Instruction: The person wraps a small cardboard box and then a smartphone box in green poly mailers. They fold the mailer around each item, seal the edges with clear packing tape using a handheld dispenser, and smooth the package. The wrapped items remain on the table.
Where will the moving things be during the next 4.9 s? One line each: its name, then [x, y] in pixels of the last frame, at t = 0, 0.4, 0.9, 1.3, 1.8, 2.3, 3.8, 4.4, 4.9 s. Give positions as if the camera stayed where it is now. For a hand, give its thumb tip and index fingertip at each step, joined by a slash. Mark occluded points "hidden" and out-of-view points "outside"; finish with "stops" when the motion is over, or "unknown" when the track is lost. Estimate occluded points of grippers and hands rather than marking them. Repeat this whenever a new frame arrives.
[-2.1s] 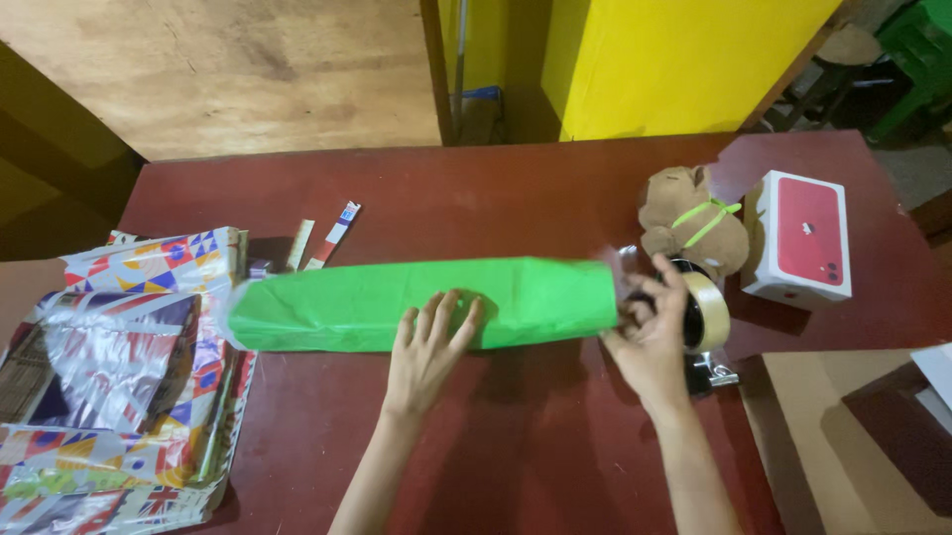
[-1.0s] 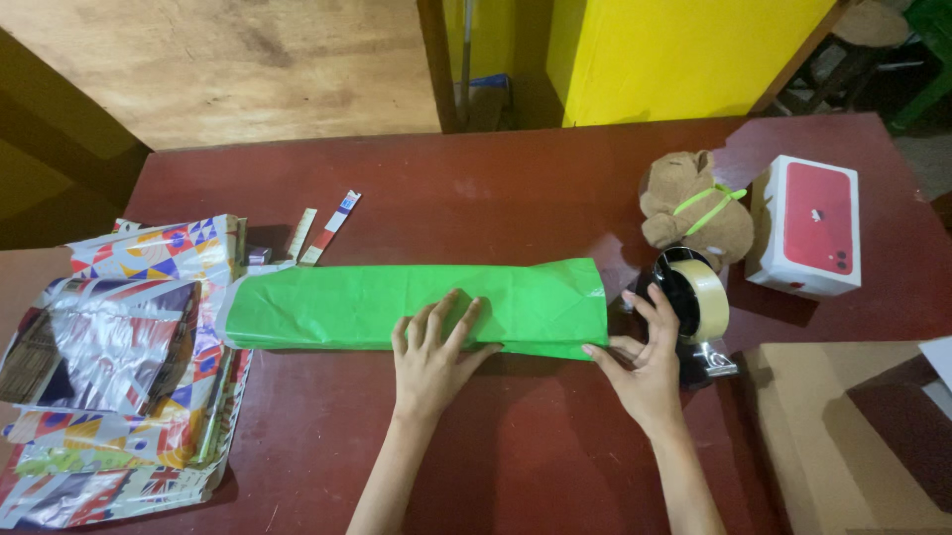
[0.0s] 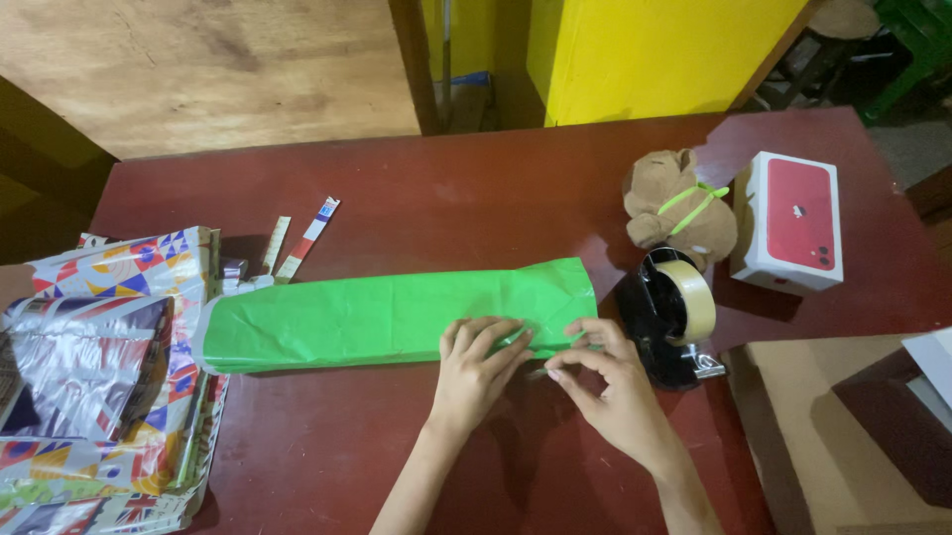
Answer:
long green wrapped package: [399, 317] [400, 319] [398, 317] [401, 317] [403, 319] [398, 316] [408, 319] [402, 322] [428, 320]
left hand: [527, 355]/[528, 331] [516, 357]/[528, 333] [513, 357]/[526, 332] [525, 360]/[521, 329] [521, 357]/[531, 336] [483, 343]/[465, 302] [520, 383]/[538, 354] [532, 382]/[547, 360] [519, 407]/[505, 364]
right hand: [550, 376]/[550, 364] [548, 363]/[549, 358] [552, 362]/[553, 357] [553, 348]/[552, 342] [545, 359]/[545, 344] [546, 347]/[546, 338] [583, 344]/[578, 325] [590, 347]/[581, 345] [618, 336]/[609, 319]

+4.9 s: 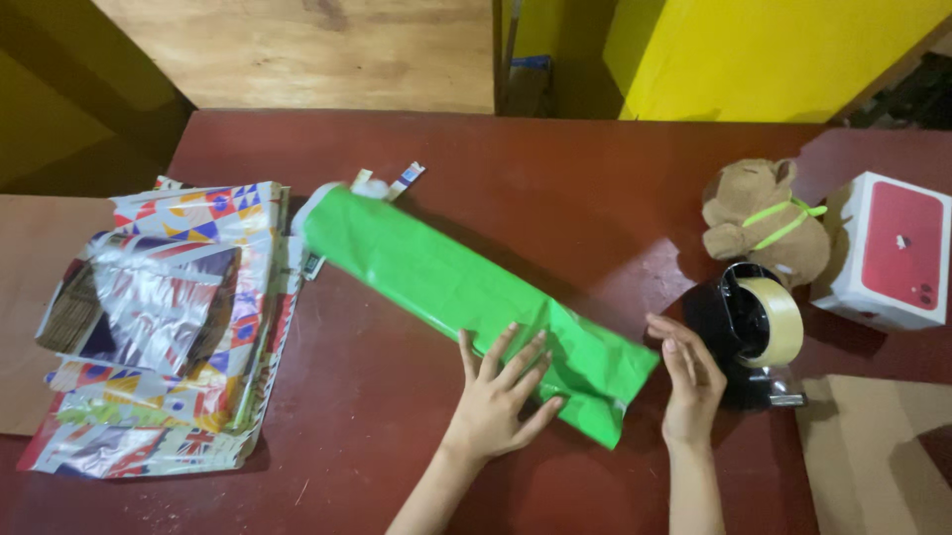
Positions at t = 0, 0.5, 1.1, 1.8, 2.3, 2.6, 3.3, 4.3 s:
long green wrapped package: [473, 305] [473, 315] [474, 310] [496, 289] [497, 293] [490, 280] [494, 288] [498, 289]
left hand: [558, 402]/[547, 358] [483, 381]/[426, 324] [500, 402]/[438, 351] [496, 393]/[473, 395] [482, 393]/[464, 408] [488, 413]/[475, 409] [470, 447]/[489, 408] [514, 475]/[517, 430]
right hand: [670, 343]/[660, 324] [528, 383]/[542, 331] [522, 408]/[548, 327] [528, 388]/[548, 386] [540, 400]/[557, 410] [541, 413]/[543, 401] [570, 439]/[566, 395] [572, 435]/[578, 411]

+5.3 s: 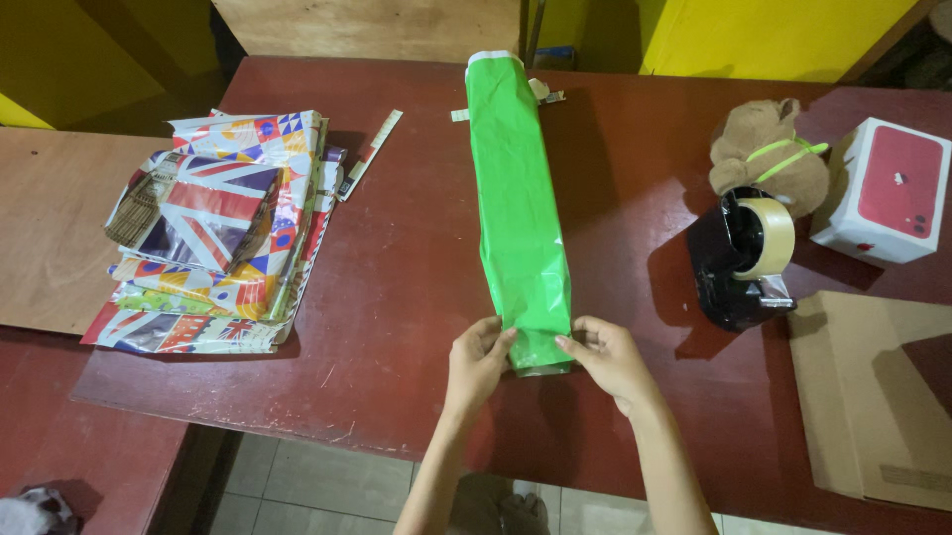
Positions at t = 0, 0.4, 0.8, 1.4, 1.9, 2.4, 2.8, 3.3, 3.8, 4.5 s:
left hand: [512, 329]/[512, 319] [514, 328]/[515, 326] [515, 319]/[506, 339] [528, 335]/[519, 328] [526, 337]/[508, 319] [530, 334]/[515, 322] [535, 341]/[523, 323] [541, 387]/[540, 362] [534, 378]/[531, 364] [536, 366]/[529, 357]
right hand: [557, 338]/[556, 337] [559, 336]/[564, 344] [560, 334]/[568, 351] [565, 350]/[565, 336] [564, 349]/[573, 336] [564, 344]/[593, 321] [569, 360]/[568, 337] [578, 374]/[567, 350] [573, 376]/[569, 357] [563, 364]/[567, 355]

